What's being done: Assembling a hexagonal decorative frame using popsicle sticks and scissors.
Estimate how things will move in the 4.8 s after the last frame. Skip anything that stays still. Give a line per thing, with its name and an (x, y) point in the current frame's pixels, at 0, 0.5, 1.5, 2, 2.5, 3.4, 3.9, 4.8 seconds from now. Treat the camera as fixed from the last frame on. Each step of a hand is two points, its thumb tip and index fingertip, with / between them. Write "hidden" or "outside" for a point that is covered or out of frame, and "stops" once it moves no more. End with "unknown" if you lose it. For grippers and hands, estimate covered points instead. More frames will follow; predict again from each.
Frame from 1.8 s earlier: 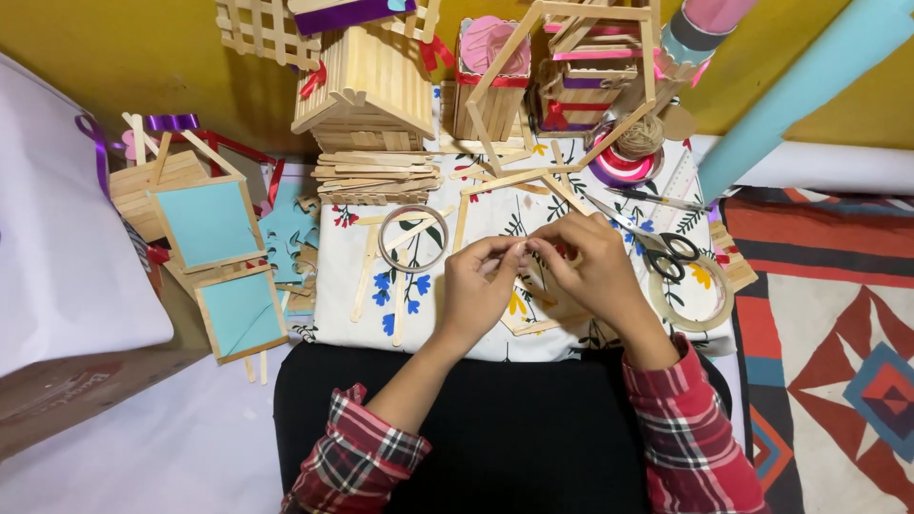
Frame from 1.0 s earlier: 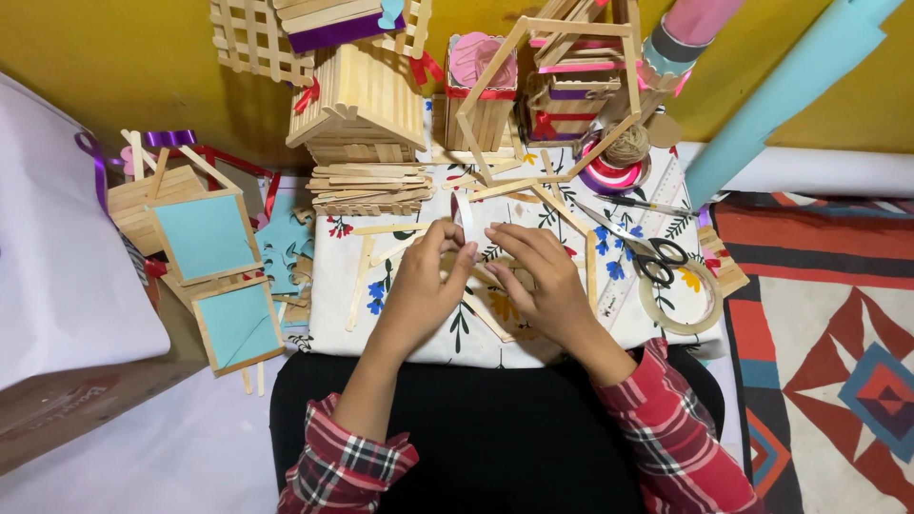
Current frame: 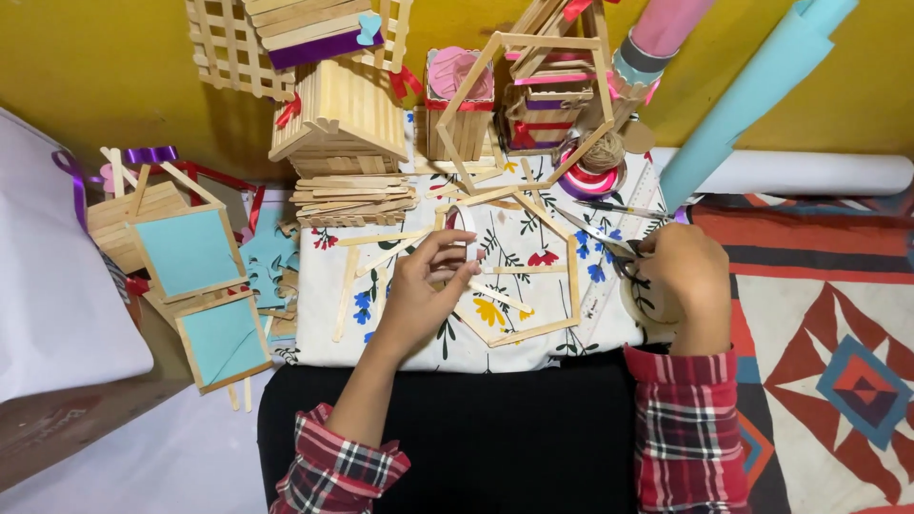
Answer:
white double-sided tape roll: (460, 234) (445, 232) (454, 240) (409, 234) (417, 247) stops
black-handled scissors: (617, 246) (596, 222) (535, 251) (605, 230) (592, 248) stops
single popsicle stick: (526, 270) (526, 270) (526, 270) (526, 270) (526, 270) (528, 265) (507, 237) (492, 234)
left hand: (474, 269)/(474, 235) (457, 262)/(453, 225) (463, 274)/(467, 245) (426, 260)/(433, 241) (491, 280)/(507, 245) (489, 278)/(496, 272) (508, 283)/(502, 270) (467, 248)/(470, 245)
right hand: (649, 267)/(643, 253) (622, 251)/(622, 221) (566, 272)/(566, 248) (640, 252)/(652, 240) (535, 249)/(532, 231) (545, 269)/(535, 234) (510, 255)/(567, 186) (500, 251)/(502, 253)

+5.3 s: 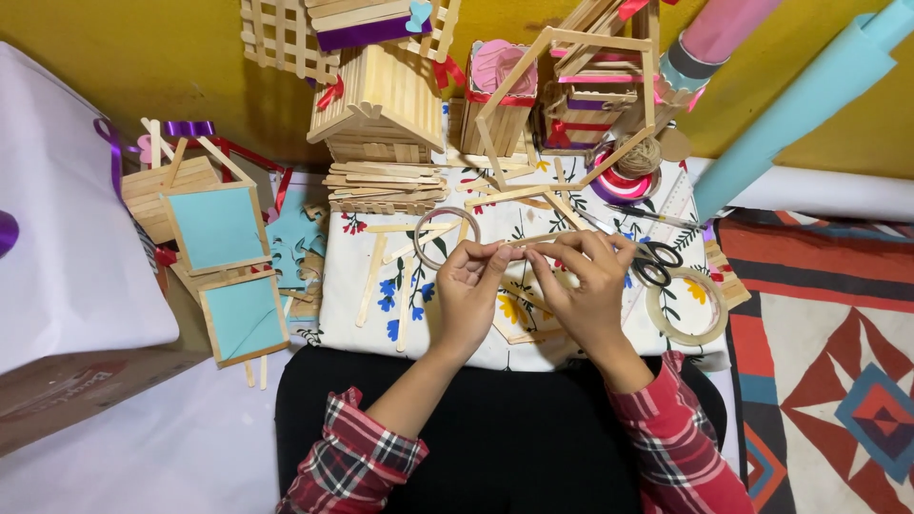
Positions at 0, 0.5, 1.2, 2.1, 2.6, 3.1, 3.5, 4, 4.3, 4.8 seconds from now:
single popsicle stick: (540, 240) (544, 240) (550, 241) (553, 240) (558, 238) (527, 225) (521, 242) (484, 246) (486, 256) (488, 265)
left hand: (508, 248)/(505, 254) (511, 251)/(507, 255) (518, 257)/(517, 262) (521, 258)/(524, 253) (527, 260)/(528, 252) (481, 242)/(485, 243) (483, 235)/(475, 247) (524, 257)/(521, 242) (520, 253)/(519, 248) (524, 259)/(523, 263)
right hand: (532, 246)/(531, 247) (534, 251)/(537, 245) (537, 248)/(542, 252) (532, 254)/(535, 257) (531, 249)/(536, 252) (572, 227)/(593, 208) (557, 246)/(549, 239) (529, 255)/(520, 245) (533, 254)/(534, 239) (531, 254)/(537, 243)

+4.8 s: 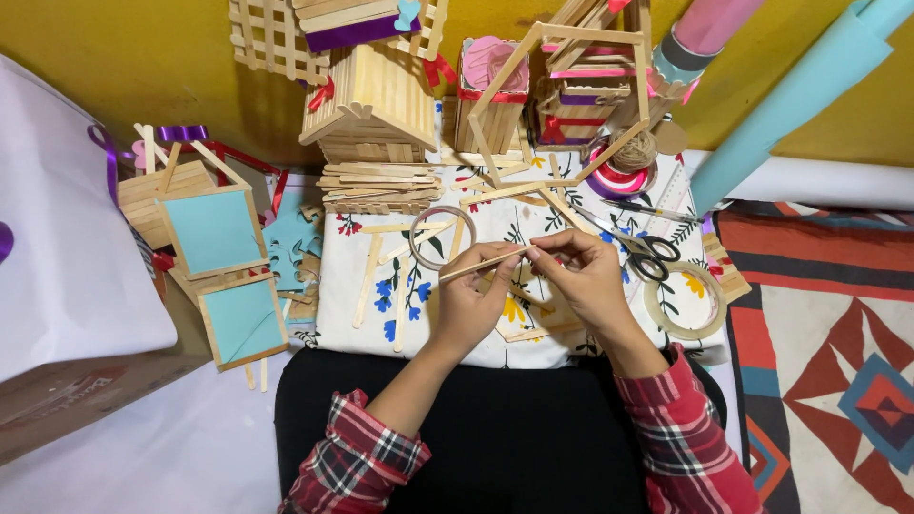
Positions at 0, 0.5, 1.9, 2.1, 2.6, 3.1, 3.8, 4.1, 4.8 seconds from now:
single popsicle stick: (483, 264) (480, 263) (481, 250) (483, 248) (475, 238) (525, 284) (510, 288) (506, 295) (499, 302)
left hand: (519, 257)/(518, 261) (516, 257)/(513, 268) (513, 264)/(509, 261) (517, 262)/(514, 260) (489, 251)/(496, 254) (513, 320)/(522, 322) (516, 280)/(516, 285) stops
right hand: (527, 253)/(532, 241) (522, 255)/(528, 241) (526, 260)/(525, 263) (521, 256)/(524, 261) (555, 253)/(555, 254) (540, 260)/(533, 242) (530, 269)/(531, 250) stops

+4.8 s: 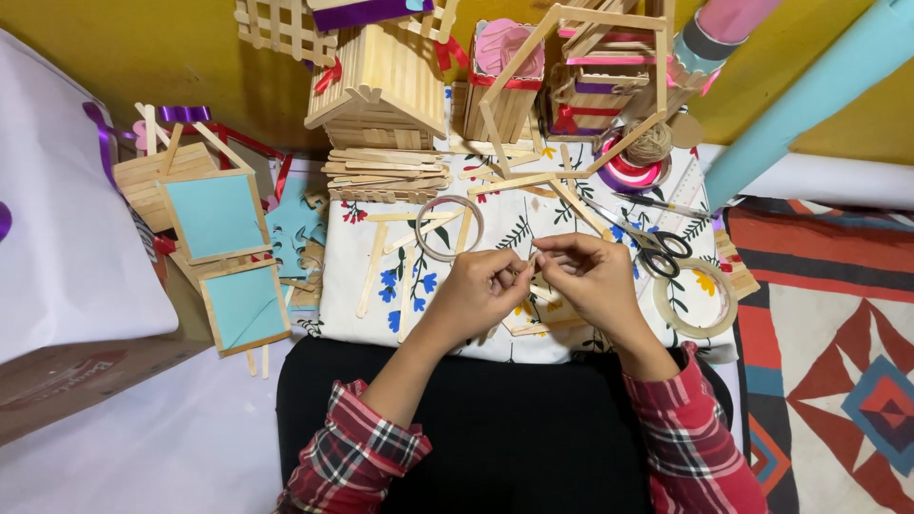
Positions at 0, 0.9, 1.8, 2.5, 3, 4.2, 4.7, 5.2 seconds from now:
white double-sided tape roll: (448, 227) (448, 227) (448, 227) (401, 220) (412, 218) stops
single popsicle stick: (508, 297) (513, 292) (564, 217) (564, 225) (575, 179) (570, 242) stops
hexagonal popsicle stick frame: (531, 254) (531, 254) (531, 254) (512, 273) (525, 280) stops
left hand: (529, 275)/(524, 284) (526, 268)/(527, 270) (526, 246)/(524, 237) (445, 238)/(450, 220) (520, 223)/(532, 195) (537, 212)/(544, 207) stops
right hand: (539, 264)/(539, 244) (541, 243)/(542, 248) (570, 248)/(566, 247) (586, 251)/(582, 253) (577, 200)/(576, 201) (580, 251)/(578, 245) stops

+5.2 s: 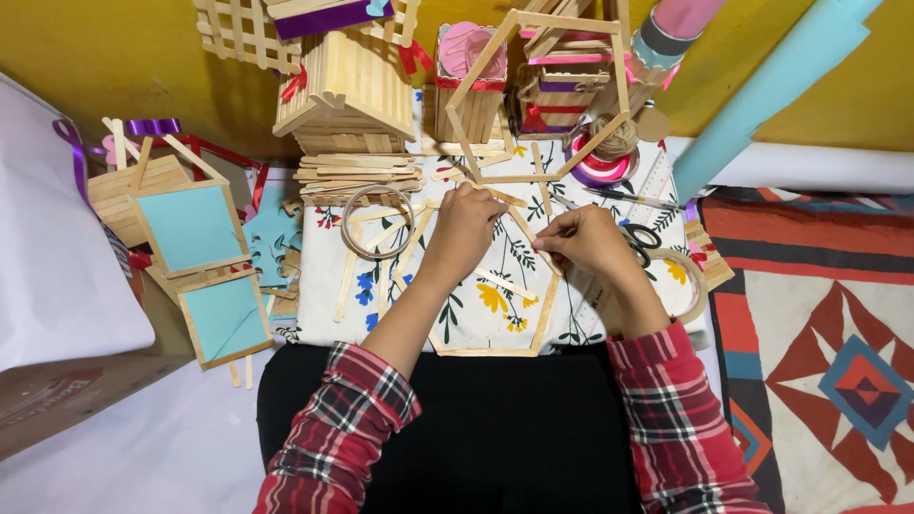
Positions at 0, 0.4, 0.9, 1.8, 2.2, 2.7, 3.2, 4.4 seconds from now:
single popsicle stick: (534, 240) (532, 241) (530, 236) (550, 211) (544, 205) (541, 197) hidden hidden
hexagonal popsicle stick frame: (488, 278) (488, 278) (484, 278) (525, 278) (523, 273) (527, 267) (543, 146) (519, 250)
left hand: (495, 213)/(508, 210) (493, 213)/(511, 207) (494, 215)/(510, 203) (494, 196)/(493, 190) (485, 194)/(487, 186) (483, 184)/(489, 184) (460, 195)/(480, 174) (360, 183)/(364, 201)
right hand: (544, 248)/(541, 238) (543, 247)/(541, 240) (554, 271)/(559, 265) (613, 214)/(607, 246) (597, 208)/(587, 227) (596, 197)/(590, 210) (662, 176)/(637, 181) (600, 216)/(586, 211)

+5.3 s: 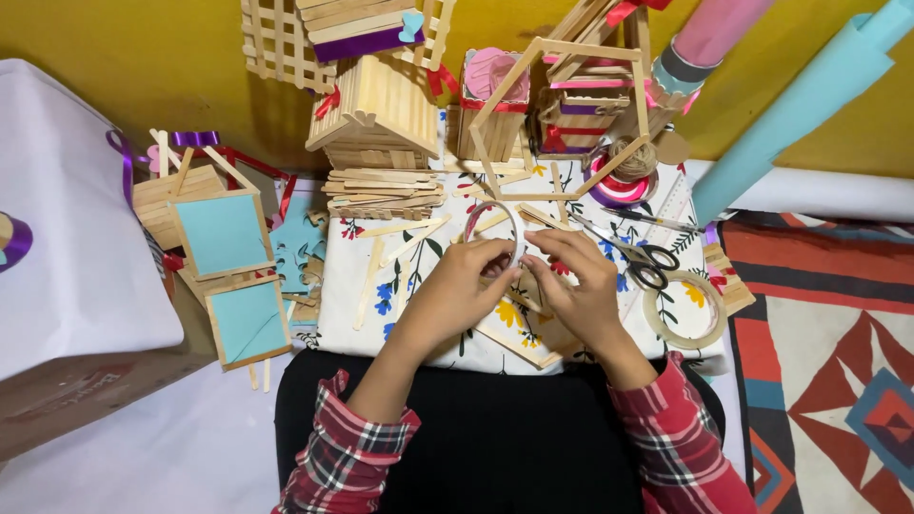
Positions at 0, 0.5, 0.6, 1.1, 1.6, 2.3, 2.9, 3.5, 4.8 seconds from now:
white double-sided tape roll: (494, 236) (498, 231) (481, 230) (458, 219) (453, 224) (456, 230) (469, 230) (436, 229) (437, 236)
black-handled scissors: (626, 251) (626, 251) (626, 251) (636, 252) (627, 234) (613, 238) (580, 237) (580, 237) (646, 235)
hexagonal popsicle stick frame: (560, 120) (560, 120) (560, 120) (560, 120) (560, 120) (457, 202) (468, 216) (596, 97) (527, 108)
left hand: (511, 276)/(519, 257) (515, 267)/(508, 229) (501, 254)/(487, 213) (470, 225)/(467, 191) (466, 235)/(466, 200) (469, 233)/(469, 203) (484, 237)/(482, 208) (451, 237)/(456, 210) (454, 236)/(450, 223)
right hand: (525, 254)/(524, 235) (530, 251)/(521, 235) (565, 236)/(567, 194) (661, 282)/(667, 268) (648, 269)/(650, 241) (630, 263)/(640, 245) (495, 305)/(494, 274) (648, 162)/(639, 161) (661, 264)/(681, 255)

